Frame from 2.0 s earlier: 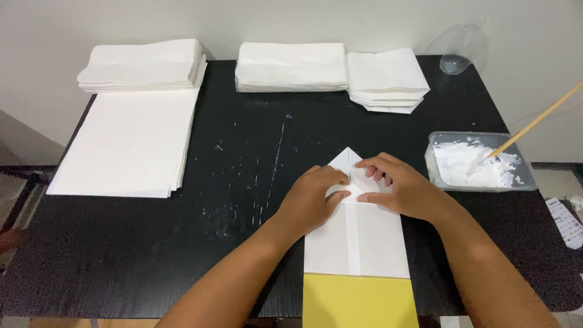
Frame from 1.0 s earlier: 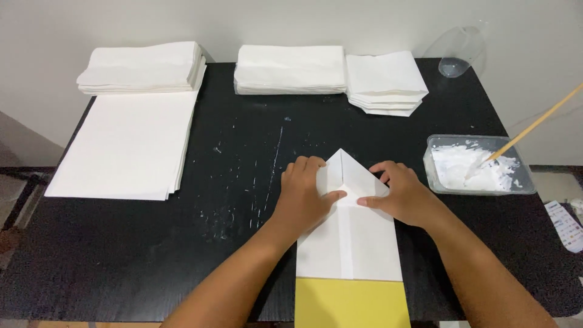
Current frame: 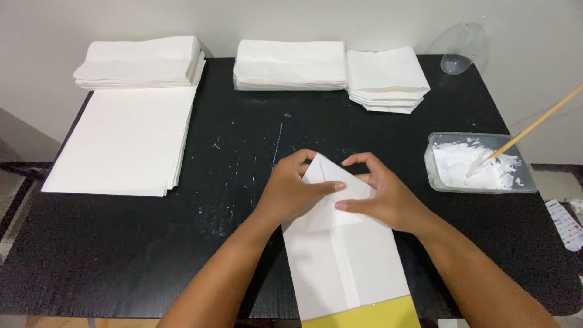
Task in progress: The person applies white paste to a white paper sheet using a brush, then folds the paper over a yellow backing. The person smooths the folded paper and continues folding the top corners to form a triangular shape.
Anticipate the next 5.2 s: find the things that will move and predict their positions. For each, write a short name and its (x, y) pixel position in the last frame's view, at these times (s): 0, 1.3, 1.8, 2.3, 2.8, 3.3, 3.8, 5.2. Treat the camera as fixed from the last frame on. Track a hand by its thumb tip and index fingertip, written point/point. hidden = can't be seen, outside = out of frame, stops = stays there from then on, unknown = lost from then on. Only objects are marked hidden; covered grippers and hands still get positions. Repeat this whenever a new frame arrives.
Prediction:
white paper bag wrapped around yellow backing: (344, 261) (347, 272) (347, 272) (352, 258) (351, 260) (351, 260) (353, 258) (353, 254)
left hand: (340, 187)/(327, 163) (336, 190)/(335, 182) (335, 187)/(337, 179) (332, 187)/(333, 176) (340, 184)/(340, 180) (338, 184)/(341, 183) (336, 190)/(351, 175) (341, 199)/(340, 177)
right hand: (340, 208)/(344, 166) (334, 220)/(333, 170) (332, 219)/(333, 169) (346, 209)/(348, 158) (345, 209)/(345, 160) (343, 209)/(344, 159) (347, 207)/(349, 156) (354, 198)/(358, 153)

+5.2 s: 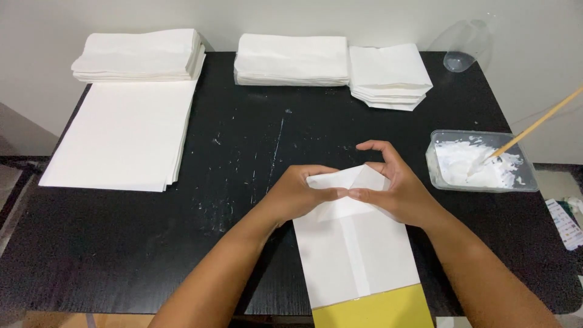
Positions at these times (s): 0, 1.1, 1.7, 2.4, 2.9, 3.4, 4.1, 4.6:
left hand: (344, 196)/(343, 174) (332, 175)/(337, 177) (343, 197)/(341, 187) (346, 205)/(339, 192) (346, 204)/(341, 192) (326, 172)/(332, 185) stops

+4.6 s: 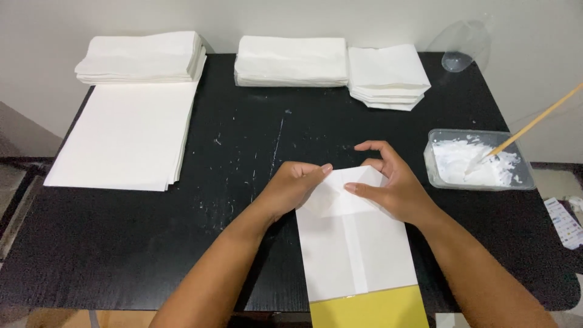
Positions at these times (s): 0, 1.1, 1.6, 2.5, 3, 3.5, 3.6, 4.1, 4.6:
left hand: (325, 171)/(330, 182) (330, 173)/(336, 178) (329, 175)/(334, 178) (335, 188)/(337, 180) (339, 195)/(338, 179) stops

